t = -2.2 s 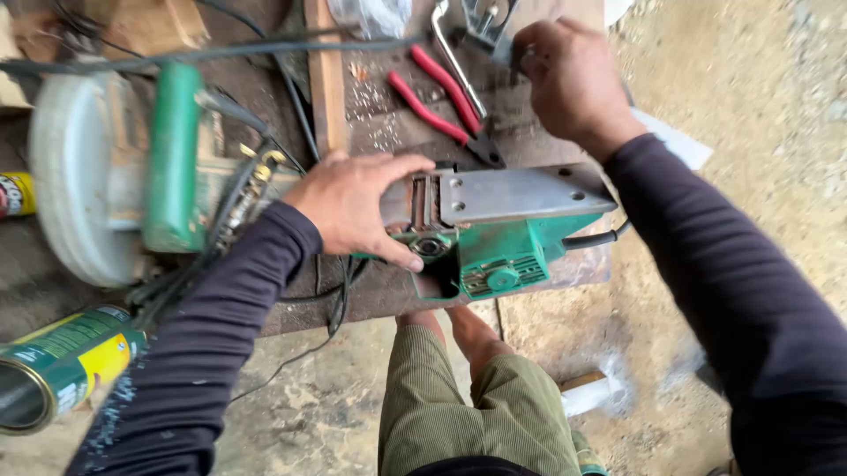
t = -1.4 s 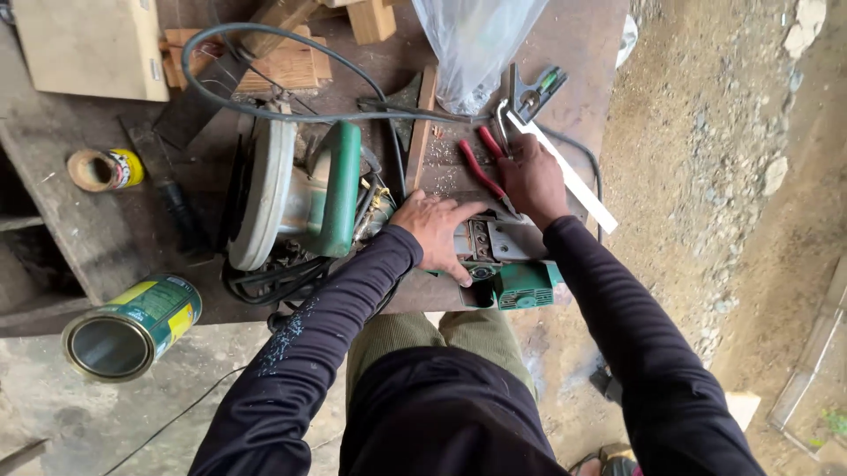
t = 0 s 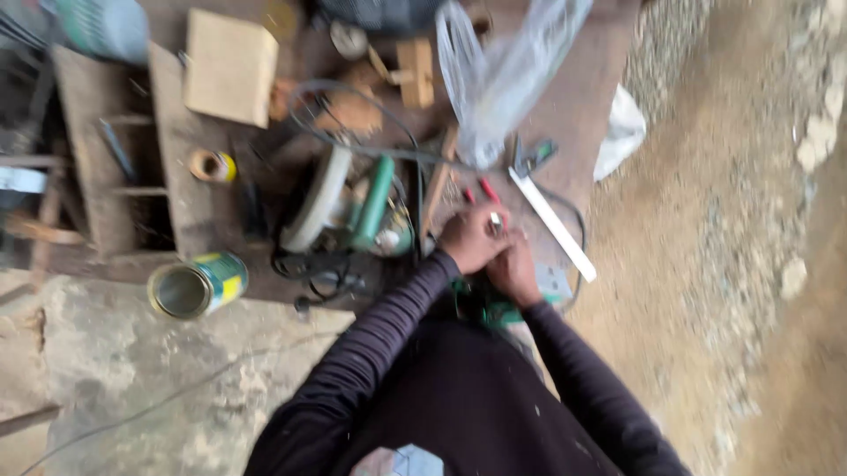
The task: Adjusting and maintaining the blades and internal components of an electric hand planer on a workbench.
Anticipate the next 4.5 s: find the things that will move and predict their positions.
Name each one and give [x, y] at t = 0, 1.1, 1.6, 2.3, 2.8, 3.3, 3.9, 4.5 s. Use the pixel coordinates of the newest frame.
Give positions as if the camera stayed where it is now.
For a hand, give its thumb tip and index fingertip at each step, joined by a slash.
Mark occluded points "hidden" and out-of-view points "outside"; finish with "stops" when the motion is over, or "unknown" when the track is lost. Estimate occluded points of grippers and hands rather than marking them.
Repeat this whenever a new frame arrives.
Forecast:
silver bent socket wrench: [495, 225] hidden hidden hidden hidden [508, 241] [499, 231] [483, 234]
green electric hand planer: [510, 294] [510, 294] [510, 294] [510, 294] [510, 294] [509, 282] [502, 267] [501, 266]
left hand: [523, 235]/[507, 218] [530, 200]/[520, 211] [542, 201]/[530, 220] [548, 217]/[538, 227] [530, 220]/[528, 190] [483, 296]/[483, 238] [470, 281]/[484, 223] [471, 276]/[481, 220]
right hand: [488, 255]/[490, 242] [497, 244]/[503, 223] [510, 228]/[505, 219] [496, 260]/[496, 249] [518, 242]/[510, 227] [509, 247]/[504, 229] [495, 231]/[489, 226] [490, 239]/[483, 228]

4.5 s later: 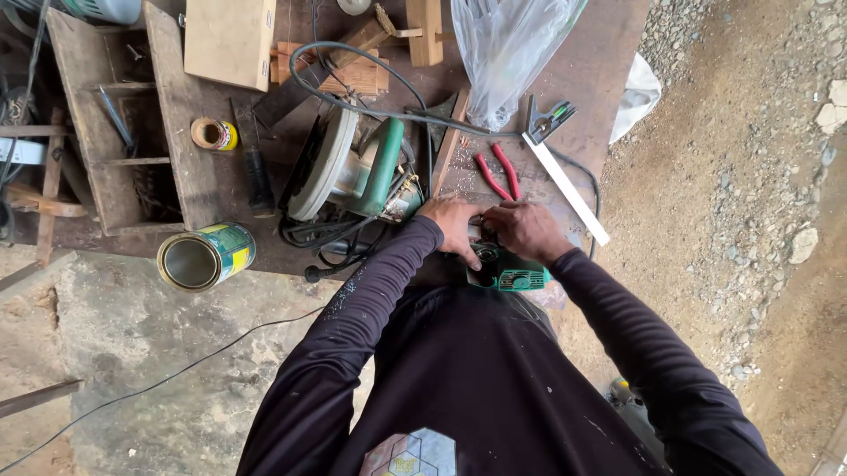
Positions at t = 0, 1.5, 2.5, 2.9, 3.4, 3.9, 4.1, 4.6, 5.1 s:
right hand: [495, 230]/[487, 218] [492, 213]/[485, 205] [501, 226]/[485, 213] [488, 231]/[480, 220] [491, 228]/[489, 220] [487, 237]/[480, 227] stops

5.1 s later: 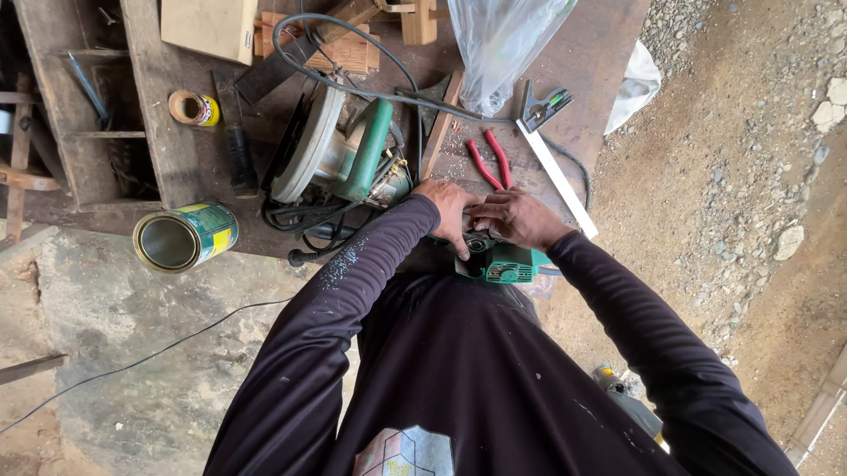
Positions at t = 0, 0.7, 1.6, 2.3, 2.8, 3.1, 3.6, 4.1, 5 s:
silver bent socket wrench: hidden hidden hidden hidden [523, 265] [522, 281] [535, 288] [541, 277] [495, 224]
green electric hand planer: [498, 249] [494, 248] [494, 247] [491, 247] [496, 241] [500, 236] [508, 230] [498, 234] [491, 239]
left hand: [462, 259]/[476, 203] [463, 258]/[478, 195] [458, 255]/[475, 203] [458, 255]/[474, 197] [462, 258]/[482, 195] stops
right hand: [481, 227]/[471, 214] [477, 225]/[486, 216] [485, 223]/[480, 210] [477, 219]/[487, 214] [527, 218]/[509, 228] [527, 234]/[505, 242] [545, 243]/[520, 250] [547, 232]/[524, 244] [493, 231]/[489, 221]

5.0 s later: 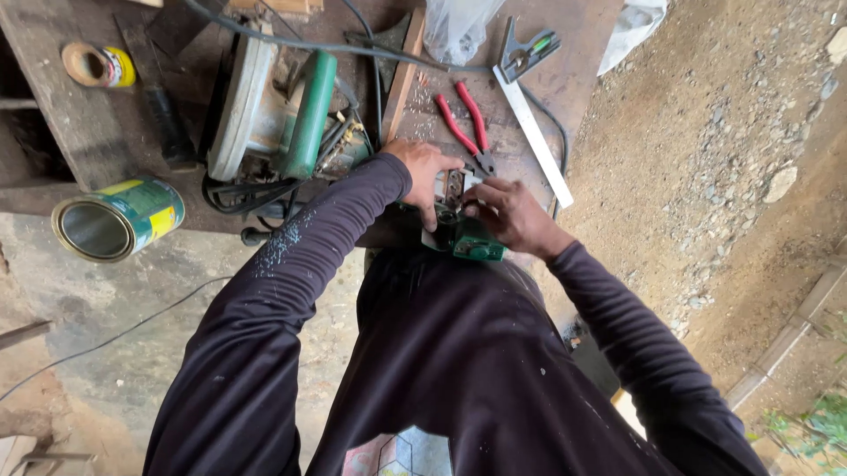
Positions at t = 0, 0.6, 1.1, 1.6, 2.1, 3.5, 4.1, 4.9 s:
silver bent socket wrench: [471, 204] [455, 187] hidden hidden hidden [450, 171] [447, 171] [457, 168]
right hand: [469, 212]/[465, 200] [469, 198]/[452, 186] [465, 205]/[447, 189] [466, 206]/[452, 194] [458, 201]/[452, 186] [460, 198]/[457, 188] [457, 195]/[455, 187] [461, 174]/[453, 163]

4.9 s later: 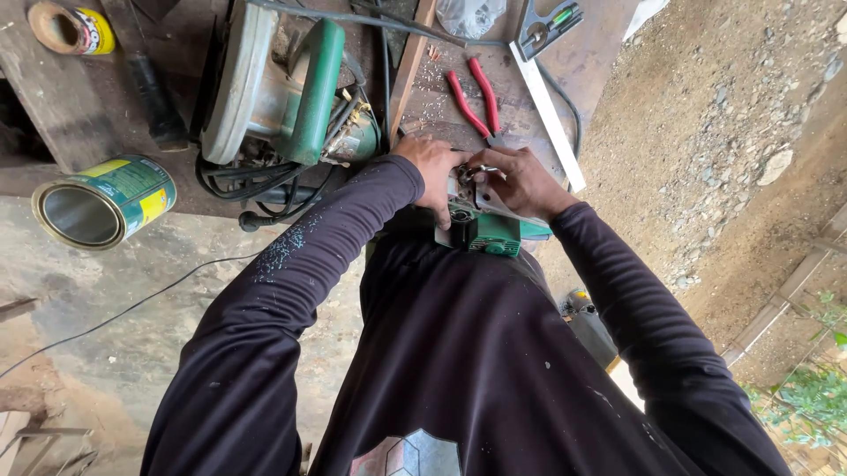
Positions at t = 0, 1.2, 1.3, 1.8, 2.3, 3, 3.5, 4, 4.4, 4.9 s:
silver bent socket wrench: [474, 172] hidden hidden hidden hidden hidden hidden hidden [536, 168] [576, 277]
green electric hand planer: [486, 212] [486, 213] [486, 212] [485, 216] [486, 218] [488, 208] [489, 209] [489, 210] [502, 207] [503, 168]
left hand: [443, 226]/[468, 157] [447, 227]/[471, 153] [446, 226]/[466, 154] [441, 228]/[470, 154] [445, 223]/[462, 157] [451, 225]/[455, 158] [450, 225]/[453, 164] [450, 227]/[457, 163] [464, 224]/[494, 143] [603, 296]/[617, 278]
right hand: [478, 178]/[470, 166] [469, 188]/[470, 172] [469, 184]/[470, 171] [471, 189]/[469, 178] [475, 182]/[485, 165] [470, 172]/[480, 159] [470, 167]/[484, 159] [470, 167]/[481, 160] [549, 154]/[526, 167] [559, 272]/[547, 261]

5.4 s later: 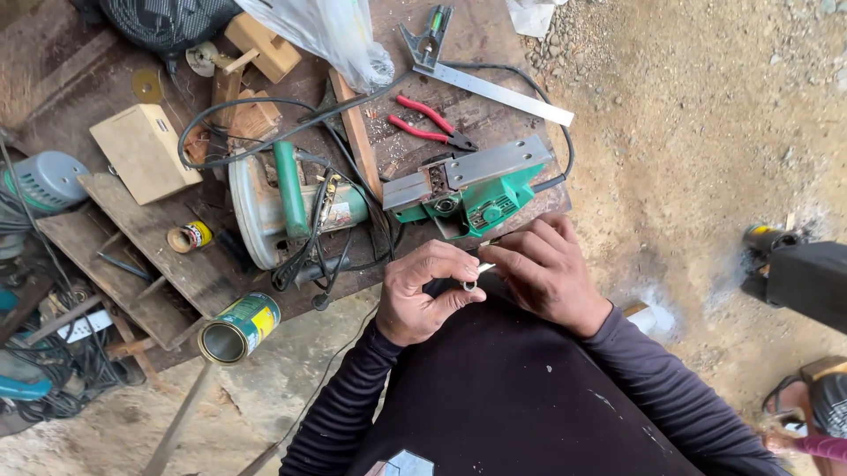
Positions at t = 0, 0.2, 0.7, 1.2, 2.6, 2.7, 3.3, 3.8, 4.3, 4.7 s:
silver bent socket wrench: [479, 272] [483, 275] [484, 281] [483, 280] [457, 256] [443, 247] [400, 156] [383, 141] stops
left hand: [483, 295]/[468, 276] [487, 302]/[471, 278] [490, 310]/[470, 284] [485, 308]/[468, 284] [460, 279]/[443, 250] [453, 256]/[437, 230] [376, 172]/[368, 164] [392, 130]/[380, 147] [388, 125]/[381, 142] [385, 113]/[386, 138]
right hand: [493, 271]/[485, 249] [497, 270]/[489, 251] [508, 271]/[492, 252] [506, 268]/[494, 251] [474, 260]/[472, 239] [462, 263]/[459, 246] [402, 178]/[409, 165] [393, 179]/[389, 167] [391, 179]/[390, 162] [399, 177]/[397, 165]

